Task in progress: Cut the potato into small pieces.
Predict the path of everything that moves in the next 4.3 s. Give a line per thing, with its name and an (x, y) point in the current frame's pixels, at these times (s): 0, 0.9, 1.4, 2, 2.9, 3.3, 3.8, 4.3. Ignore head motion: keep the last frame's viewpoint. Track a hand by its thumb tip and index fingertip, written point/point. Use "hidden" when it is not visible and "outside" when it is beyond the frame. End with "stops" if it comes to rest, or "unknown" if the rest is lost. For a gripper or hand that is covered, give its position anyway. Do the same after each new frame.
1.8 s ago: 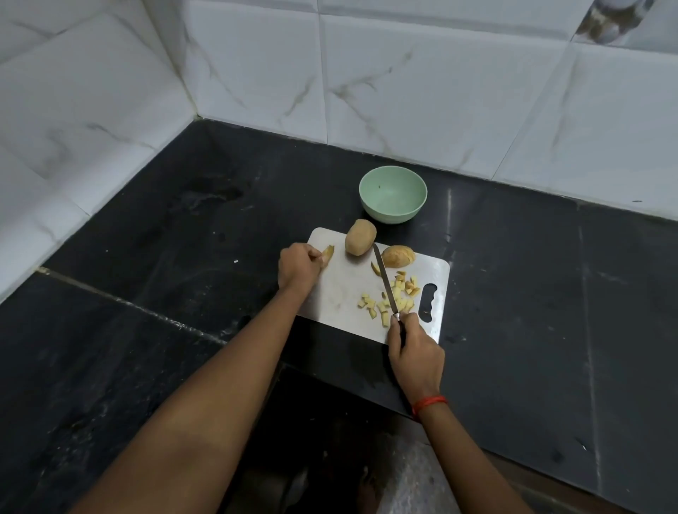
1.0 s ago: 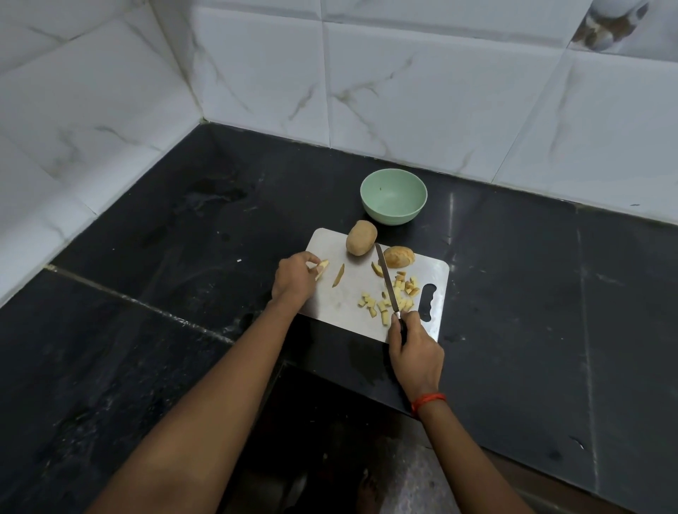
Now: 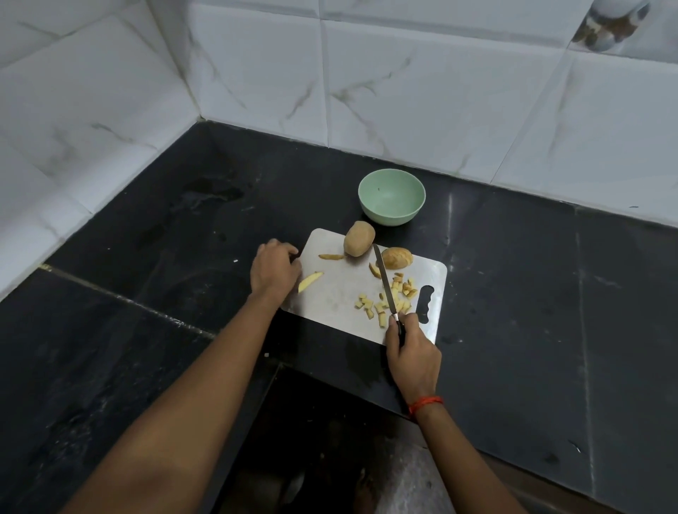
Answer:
black-handled kitchen knife: (390, 296) (341, 301) (351, 316) (348, 322) (346, 328) (344, 313) (339, 311) (337, 318)
pale potato strip: (309, 281) (320, 290) (322, 290) (320, 291) (319, 289) (320, 290) stops
left hand: (296, 259)/(294, 250) (324, 289)/(320, 293) (325, 289)/(320, 291) (325, 290)/(322, 290) (323, 290)/(319, 293) (322, 296)/(319, 292) (322, 295)/(319, 296) (319, 297)/(316, 300)
right hand: (395, 320)/(398, 330) (351, 322)/(356, 324) (357, 346)/(363, 350) (355, 360)/(360, 358) (353, 365)/(358, 360) (351, 336)/(357, 342) (351, 343)/(353, 337) (346, 345)/(351, 348)

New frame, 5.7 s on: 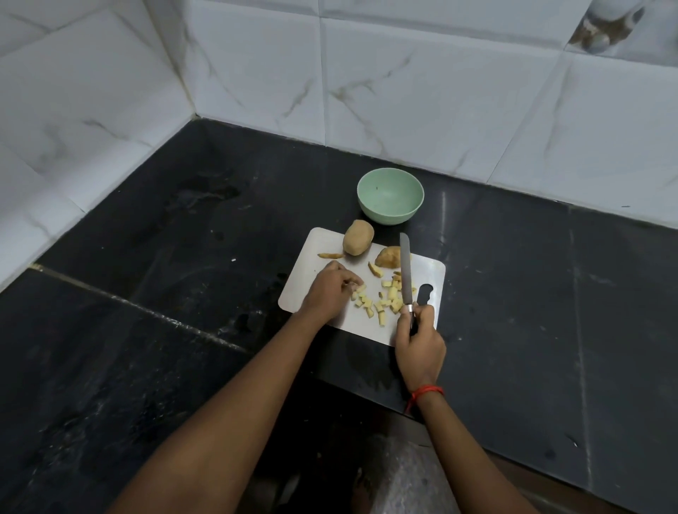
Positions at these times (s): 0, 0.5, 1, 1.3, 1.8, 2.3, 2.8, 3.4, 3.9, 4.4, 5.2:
black-handled kitchen knife: (408, 288) (408, 287) (358, 301) (365, 297) (349, 314) (358, 321) (354, 321) (358, 319) (353, 317) (357, 319) (352, 325)
thin potato strip with brown skin: (331, 255) (332, 255) (334, 294) (335, 296) (329, 295) (332, 295) (332, 294) (337, 295) (335, 295) (336, 296) (327, 292)
left hand: (350, 285)/(359, 280) (331, 259)/(332, 248) (331, 298)/(330, 294) (331, 299)/(328, 294) (331, 295)/(329, 295) (332, 295)/(330, 294) (332, 296)/(329, 295) (334, 299)/(331, 295) (335, 297)/(332, 295) (333, 299)/(330, 297) (324, 292)/(324, 292)
right hand: (407, 311)/(410, 319) (408, 310)/(411, 318) (373, 328)/(376, 330) (374, 320)/(377, 325) (358, 338)/(364, 343) (364, 348)/(371, 355) (362, 359)/(368, 352) (363, 349)/(368, 351) (362, 353)/(366, 347) (361, 350)/(368, 351) (362, 371)/(363, 358)

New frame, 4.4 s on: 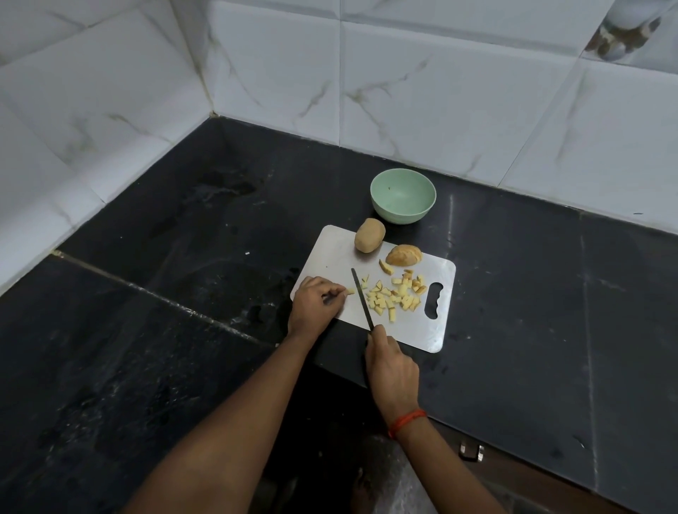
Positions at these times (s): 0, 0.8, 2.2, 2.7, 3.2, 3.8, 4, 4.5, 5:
black-handled kitchen knife: (368, 314) (362, 320) (403, 310) (449, 291) (439, 291) stops
thick potato slice: (404, 259) (404, 259) (404, 259) (404, 259) (410, 253) (400, 248) (396, 246) (353, 289) (347, 284)
pile of diced potato: (396, 295) (396, 295) (417, 293) stops
left hand: (344, 294)/(342, 292) (336, 287)/(335, 287) (323, 285)/(328, 275) (361, 260)/(360, 251) (408, 261)/(408, 242) (399, 259)/(406, 239) (390, 259)/(397, 244) (352, 293)/(344, 273) (356, 292)/(340, 272)
right hand: (370, 345)/(378, 346) (371, 366)/(373, 352) (407, 331)/(414, 337) (443, 314)/(442, 324) (436, 313)/(440, 324) stops

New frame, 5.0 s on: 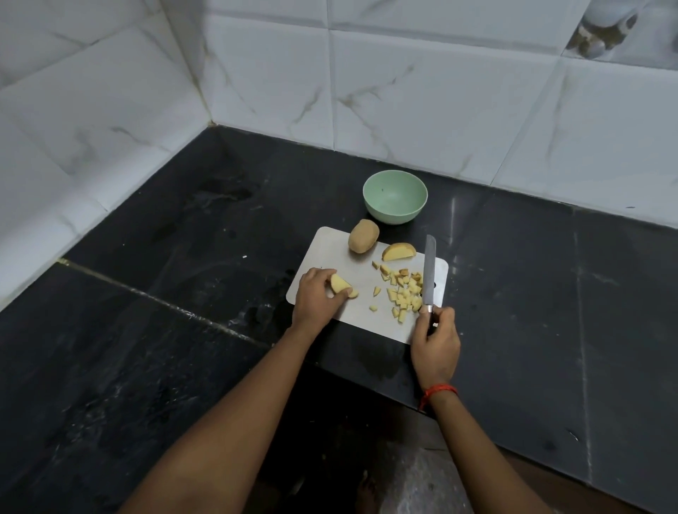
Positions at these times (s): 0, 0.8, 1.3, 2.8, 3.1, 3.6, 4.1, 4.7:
black-handled kitchen knife: (428, 289) (355, 293) (352, 296) (363, 326) (350, 290) (350, 298) (357, 317) (358, 311)
left hand: (350, 292)/(335, 272) (343, 286)/(333, 272) (342, 287)/(334, 275) (339, 285)/(333, 275) (336, 285)/(334, 274) (336, 288)/(333, 279) (338, 292)/(335, 284) (338, 291)/(336, 287)
right hand: (427, 310)/(429, 320) (362, 310)/(369, 317) (360, 315)/(364, 321) (369, 366)/(375, 364) (353, 311)/(356, 318) (357, 320)/(360, 327) (367, 345)/(367, 340) (371, 333)/(374, 332)

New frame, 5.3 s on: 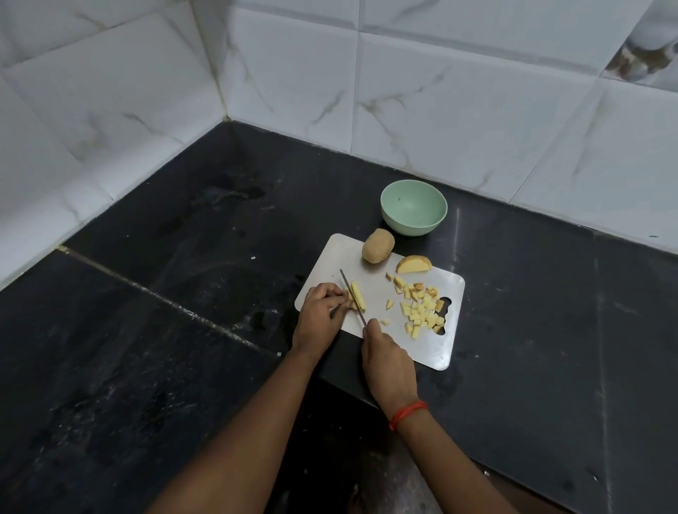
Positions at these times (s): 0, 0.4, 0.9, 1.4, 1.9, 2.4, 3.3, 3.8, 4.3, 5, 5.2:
black-handled kitchen knife: (359, 311) (361, 316) (355, 302) (371, 348) (377, 317) (362, 281) (367, 319) (366, 311) (351, 311) (355, 320) (351, 316)
yellow potato stick: hidden hidden hidden (353, 301) (353, 301) (354, 301) (354, 275) stops
yellow potato stick: (359, 297) (359, 297) (359, 297) (359, 297) (359, 297) (357, 294) (354, 269) stops
left hand: (348, 302)/(346, 298) (346, 302)/(345, 299) (347, 302)/(346, 299) (340, 300)/(337, 290) (346, 303)/(339, 284) (328, 296)/(328, 292) (336, 299)/(334, 293) stops
right hand: (366, 337)/(372, 342) (371, 342)/(373, 344) (367, 334)/(364, 312) (387, 388)/(382, 372) (383, 338)/(390, 346) (362, 303)/(372, 300) (371, 338)/(374, 331) (373, 333)/(375, 333) (358, 330)/(364, 328) (362, 345)/(370, 355) (357, 340)/(366, 348)

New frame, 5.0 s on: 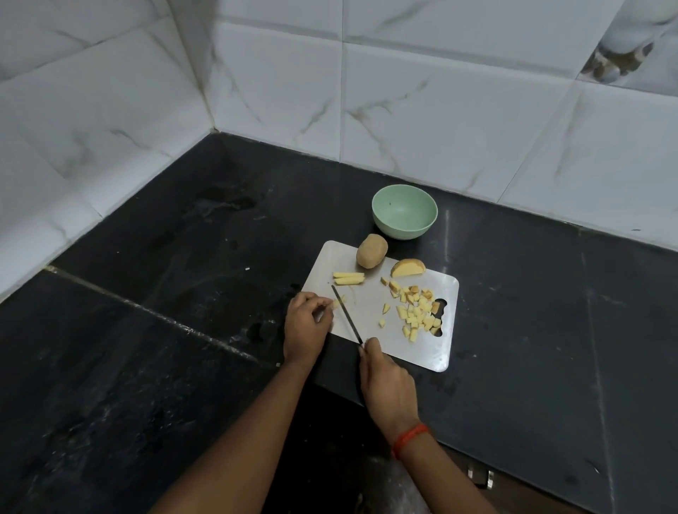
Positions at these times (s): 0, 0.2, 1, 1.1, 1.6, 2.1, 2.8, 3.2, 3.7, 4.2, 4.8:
black-handled kitchen knife: (353, 326) (349, 322) (354, 326) (352, 326) (359, 340) (412, 305) (409, 309) (407, 308) (377, 318) (370, 327) (378, 339)
thin potato sliver: (333, 304) (332, 303) (331, 305) (331, 305) (331, 305) (351, 301) hidden hidden hidden hidden hidden
yellow potato stick: (349, 281) (349, 281) (349, 281) (349, 281) (349, 281) (349, 281) (354, 285) (349, 305) stops
left hand: (329, 307)/(329, 303) (330, 307)/(329, 304) (330, 307)/(329, 306) (330, 306)/(328, 304) (330, 307)/(327, 305) (349, 301)/(350, 290) (349, 288)/(351, 278) (346, 314)/(347, 304) (340, 313)/(337, 304) (340, 310)/(339, 309) (340, 309)/(337, 311)
right hand: (361, 351)/(370, 361) (356, 346)/(365, 354) (363, 347)/(373, 357) (361, 349)/(371, 359) (369, 360)/(375, 363) (417, 333)/(417, 339) (414, 334)/(416, 338) (413, 335)/(416, 336) (392, 349)/(394, 340) (381, 348)/(390, 358) (389, 367)/(395, 372)

